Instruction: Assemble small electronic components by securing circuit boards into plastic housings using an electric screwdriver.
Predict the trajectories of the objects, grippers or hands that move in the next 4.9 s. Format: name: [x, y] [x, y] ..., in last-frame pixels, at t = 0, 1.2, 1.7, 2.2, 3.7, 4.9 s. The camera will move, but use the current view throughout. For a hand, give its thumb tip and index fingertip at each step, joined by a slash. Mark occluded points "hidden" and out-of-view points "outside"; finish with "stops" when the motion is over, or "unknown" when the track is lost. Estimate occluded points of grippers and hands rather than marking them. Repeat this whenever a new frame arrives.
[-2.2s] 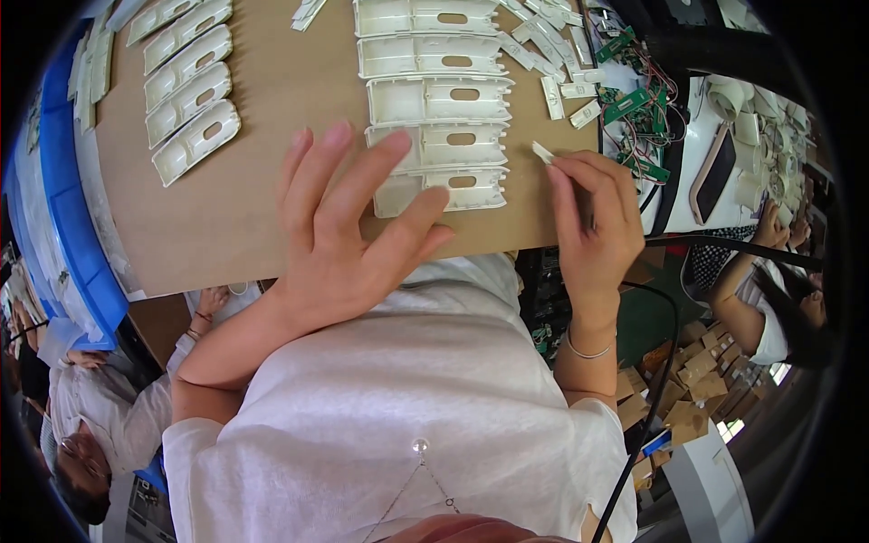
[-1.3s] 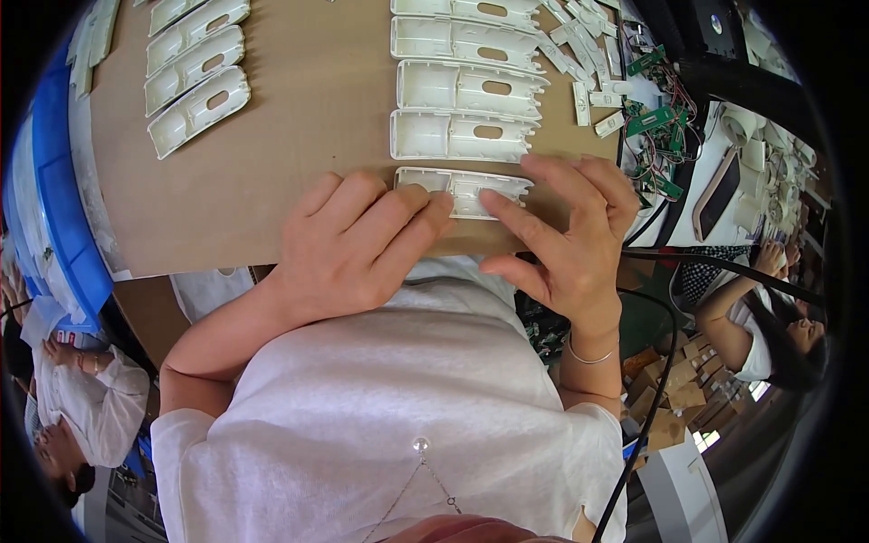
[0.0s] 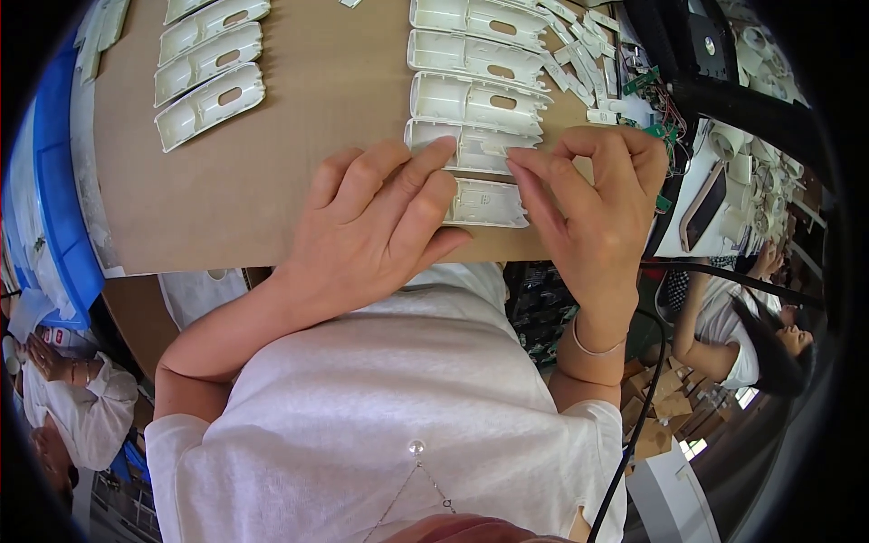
small white plastic insert: hidden [574, 81] [562, 146] [556, 146] [510, 120] [499, 114]
left hand: [453, 226]/[441, 175] [478, 197]/[490, 108] [451, 189]/[472, 87] [445, 199]/[468, 95] [448, 211]/[469, 117] [453, 175]/[464, 66]
right hand: [513, 170]/[522, 156] [578, 101]/[585, 89] [568, 168]/[575, 153] [563, 168]/[568, 151] [547, 140]/[545, 123] [587, 115]/[593, 103]

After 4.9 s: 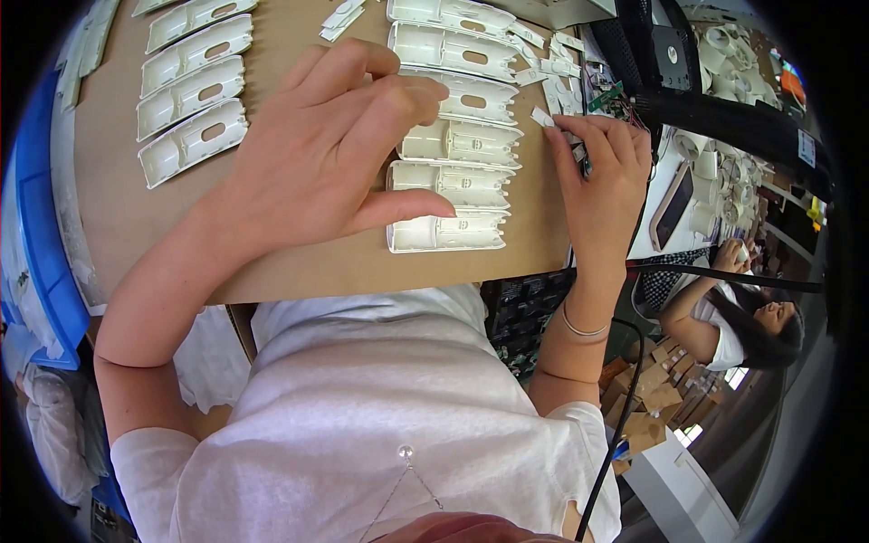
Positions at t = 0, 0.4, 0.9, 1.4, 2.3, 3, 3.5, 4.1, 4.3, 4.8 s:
small white plastic insert: [543, 119] [544, 116] [549, 158] [541, 149] [476, 102] stops
small white plastic insert: hidden hidden hidden hidden hidden [562, 86] [550, 70] [470, 57] [461, 57] [473, 62]
left hand: [433, 203]/[442, 100] [428, 196]/[441, 89] [441, 189]/[451, 89] [418, 112]/[436, 78] [404, 117]/[417, 97] [401, 120]/[424, 102] [385, 91]/[430, 43] [385, 90]/[426, 49] [388, 94]/[427, 52] [396, 99]/[432, 54]
right hand: [555, 135]/[561, 122] [554, 142]/[557, 123] [565, 158]/[561, 137] [556, 165]/[556, 156] [504, 113]/[500, 106] [572, 103]/[574, 89] [556, 90]/[560, 85] [496, 68]/[506, 72] [489, 71]/[498, 75] [547, 81]/[545, 63]

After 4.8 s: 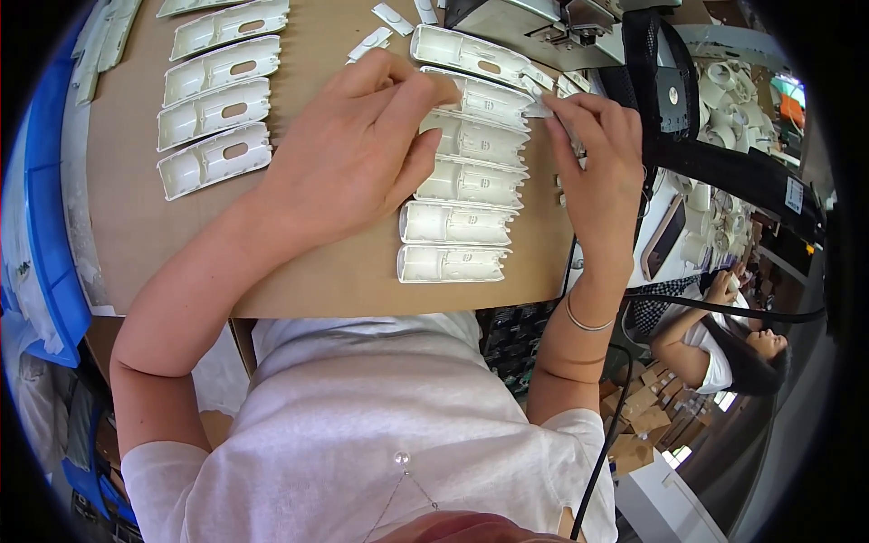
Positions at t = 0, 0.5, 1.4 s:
small white plastic insert: [532, 87] [537, 85] [549, 113]
left hand: [413, 133]/[450, 93] [475, 108]/[476, 49] [458, 110]/[461, 55]
right hand: [554, 121]/[553, 103] [560, 103]/[565, 94] [563, 132]/[566, 127]

